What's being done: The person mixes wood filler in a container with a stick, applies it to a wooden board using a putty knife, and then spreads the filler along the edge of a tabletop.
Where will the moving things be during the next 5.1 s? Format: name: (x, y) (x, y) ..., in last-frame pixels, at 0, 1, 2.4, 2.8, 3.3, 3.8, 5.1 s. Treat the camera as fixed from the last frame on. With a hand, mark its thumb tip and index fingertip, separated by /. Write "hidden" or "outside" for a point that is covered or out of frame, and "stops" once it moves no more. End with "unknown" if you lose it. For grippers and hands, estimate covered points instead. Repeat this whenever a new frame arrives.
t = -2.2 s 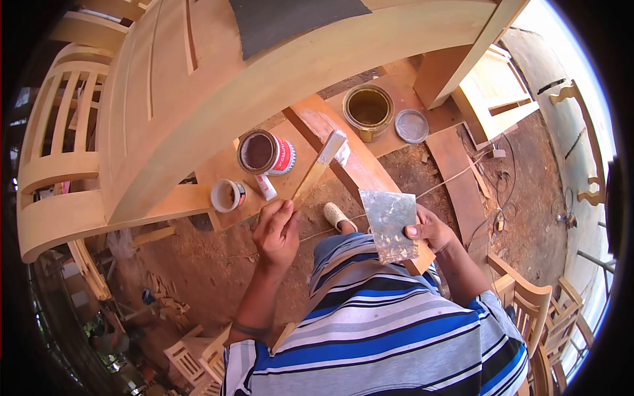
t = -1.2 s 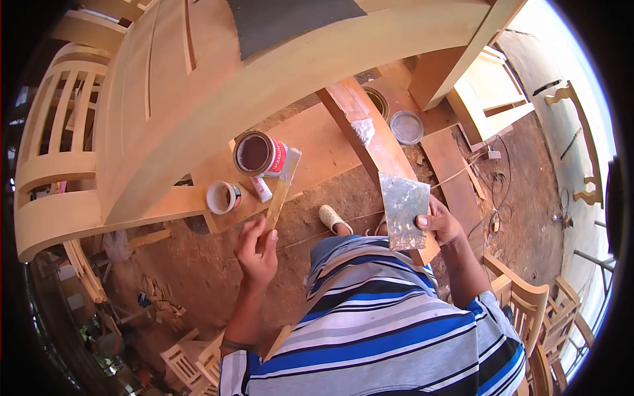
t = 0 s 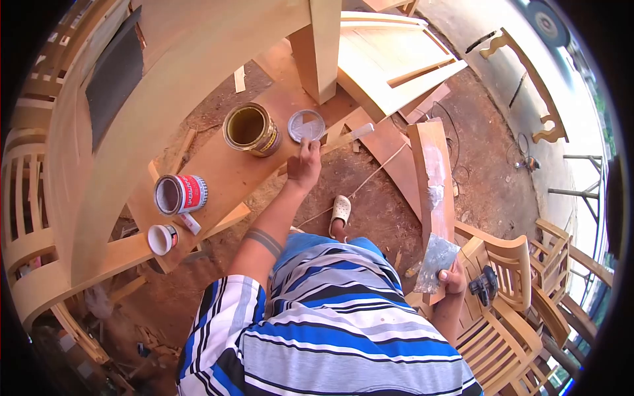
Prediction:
wooden mixing stick: (332, 146) (336, 136) (165, 188) (167, 190) (164, 201) (164, 201) hidden
orange wooden board with filler: (435, 198) (439, 167) (364, 166) (364, 168) (374, 171) (333, 199) (551, 200)
flat metal putty scraper: (436, 263) (443, 230) (386, 242) (384, 232) (388, 231) (340, 264) (545, 181)
round metal can lid: (306, 126) (331, 127) (163, 196) (159, 200) (159, 200) (159, 200) hidden
left hand: (316, 151)/(315, 146) (321, 132)/(319, 131) (172, 196)/(153, 189) (172, 202)/(151, 191) (241, 243)/(238, 253) (188, 226)/(177, 225) (547, 176)/(543, 172)
right hand: (440, 275)/(434, 243) (447, 247)/(445, 214) (389, 259)/(390, 220) (391, 249)/(389, 213) (395, 246)/(393, 216) (342, 280)/(346, 246) (552, 222)/(540, 209)

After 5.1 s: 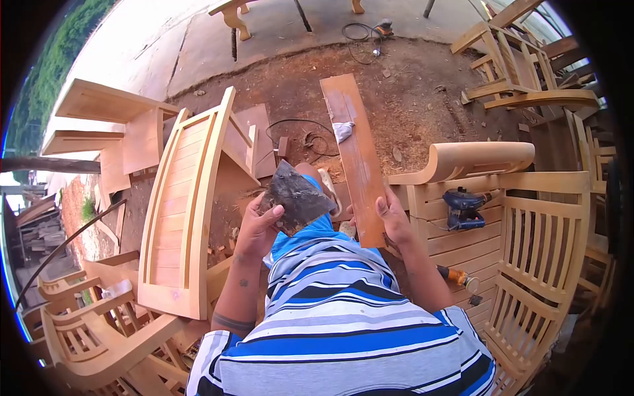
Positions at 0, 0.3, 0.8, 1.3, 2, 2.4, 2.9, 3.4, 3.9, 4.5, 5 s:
orange wooden board with filler: (357, 158) (353, 60) outside outside outside outside outside outside outside outside outside
flat metal putty scraper: (297, 197) (313, 76) outside outside outside outside outside outside outside outside outside
left hand: (281, 207)/(286, 191) (302, 73)/(310, 72) outside outside outside outside outside outside outside outside outside
right hand: (382, 196)/(362, 185) (365, 77)/(357, 81) outside outside outside outside outside outside outside outside outside

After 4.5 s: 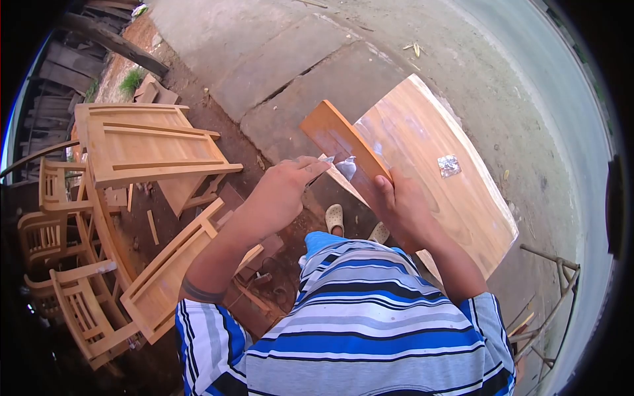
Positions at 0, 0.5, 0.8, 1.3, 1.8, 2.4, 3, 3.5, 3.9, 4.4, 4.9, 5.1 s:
orange wooden board with filler: (359, 173) (364, 185) (367, 190) (441, 229) (452, 209) (450, 194) stops
flat metal putty scraper: (321, 165) (265, 149) (281, 181) (357, 185) (444, 166) (445, 169) stops
left hand: (296, 186)/(328, 164) (262, 161)/(275, 129) (260, 184)/(283, 171) (350, 187)/(363, 177) (439, 170)/(445, 166) (440, 172)/(444, 168) (441, 169)/(446, 167) (443, 169)/(447, 167) (443, 168)/(449, 167) (442, 168)/(447, 167) (441, 168)/(445, 166) (441, 173)/(444, 171)
right hand: (381, 178)/(388, 185) (386, 183)/(386, 193) (392, 194)/(391, 201) (451, 237)/(441, 239) (460, 214)/(452, 219) (459, 196)/(453, 204) stops

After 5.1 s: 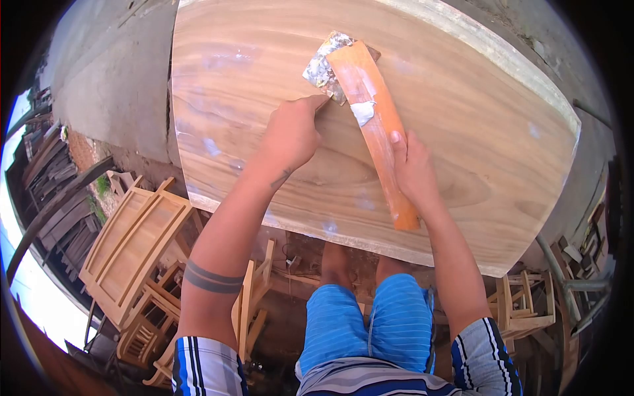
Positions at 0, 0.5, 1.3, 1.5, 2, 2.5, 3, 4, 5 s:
orange wooden board with filler: (375, 132) (338, 214) outside outside outside outside outside outside outside
flat metal putty scraper: (323, 103) (232, 257) outside outside outside outside outside outside outside
left hand: (301, 123)/(319, 100) (233, 271)/(224, 228) outside outside outside outside outside outside outside
right hand: (393, 132)/(400, 147) (360, 220)/(348, 214) outside outside outside outside outside outside outside

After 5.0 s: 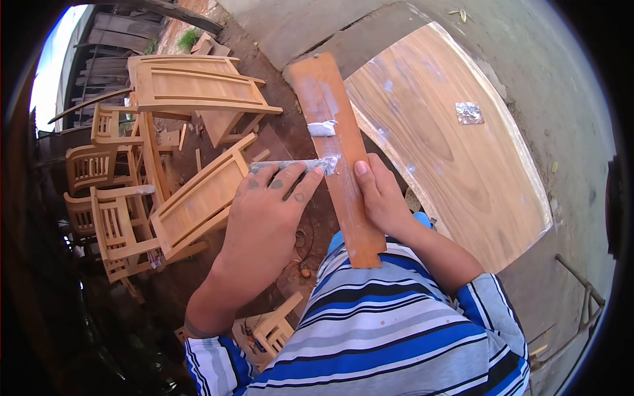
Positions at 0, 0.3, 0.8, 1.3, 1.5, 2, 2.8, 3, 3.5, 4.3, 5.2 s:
orange wooden board with filler: (338, 158) (348, 158) (352, 159) (349, 156) (353, 153) (348, 149) (351, 160) (355, 155) (361, 155) (361, 159) (360, 154)
flat metal putty scraper: (292, 166) (304, 164) (308, 164) (330, 159) (322, 156) (300, 162) (344, 171) (316, 184) (306, 172) (318, 167) (317, 164)
left hand: (291, 207)/(314, 171) (304, 202)/(330, 169) (295, 203)/(334, 168) (292, 196)/(331, 163) (293, 194)/(324, 154) (288, 208)/(305, 171) (313, 198)/(348, 176) (305, 199)/(333, 169) (300, 203)/(319, 175) (319, 210)/(343, 174) (320, 198)/(343, 167)
right hand: (360, 161)/(359, 174) (369, 161)/(368, 173) (375, 161)/(372, 174) (371, 155)/(369, 172) (375, 150)/(363, 167) (373, 150)/(365, 162) (370, 159)/(373, 171) (375, 153)/(370, 166) (382, 145)/(364, 160) (385, 166)/(379, 175) (381, 157)/(380, 168)

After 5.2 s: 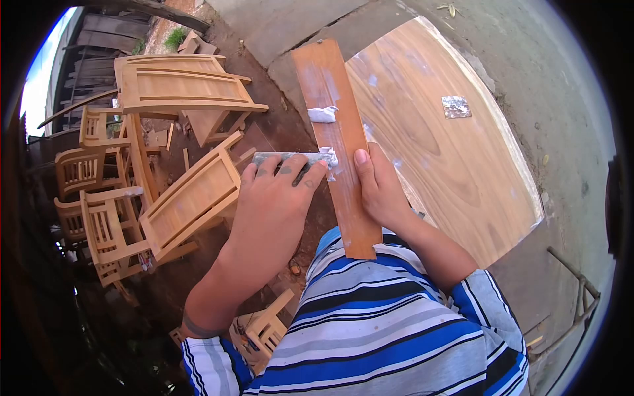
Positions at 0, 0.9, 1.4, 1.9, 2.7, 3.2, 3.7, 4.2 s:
orange wooden board with filler: (339, 148) (330, 139) (332, 151) (339, 150) (327, 133) (322, 136) (336, 141) (332, 143)
flat metal putty scraper: (292, 160) (320, 161) (308, 156) (270, 166) (292, 137) (286, 138) (280, 161) (276, 161)
left hand: (297, 195)/(319, 163) (284, 187)/(321, 163) (302, 193)/(318, 166) (269, 196)/(287, 171) (282, 179)/(315, 139) (277, 178)/(309, 139) (272, 183)/(282, 144) (270, 197)/(287, 165)
right hand: (360, 151)/(360, 163) (352, 146)/(353, 153) (354, 136)/(329, 153) (360, 134)/(337, 153) (355, 151)/(356, 152) (348, 151)/(349, 155) (358, 137)/(343, 153) (355, 138)/(341, 155)

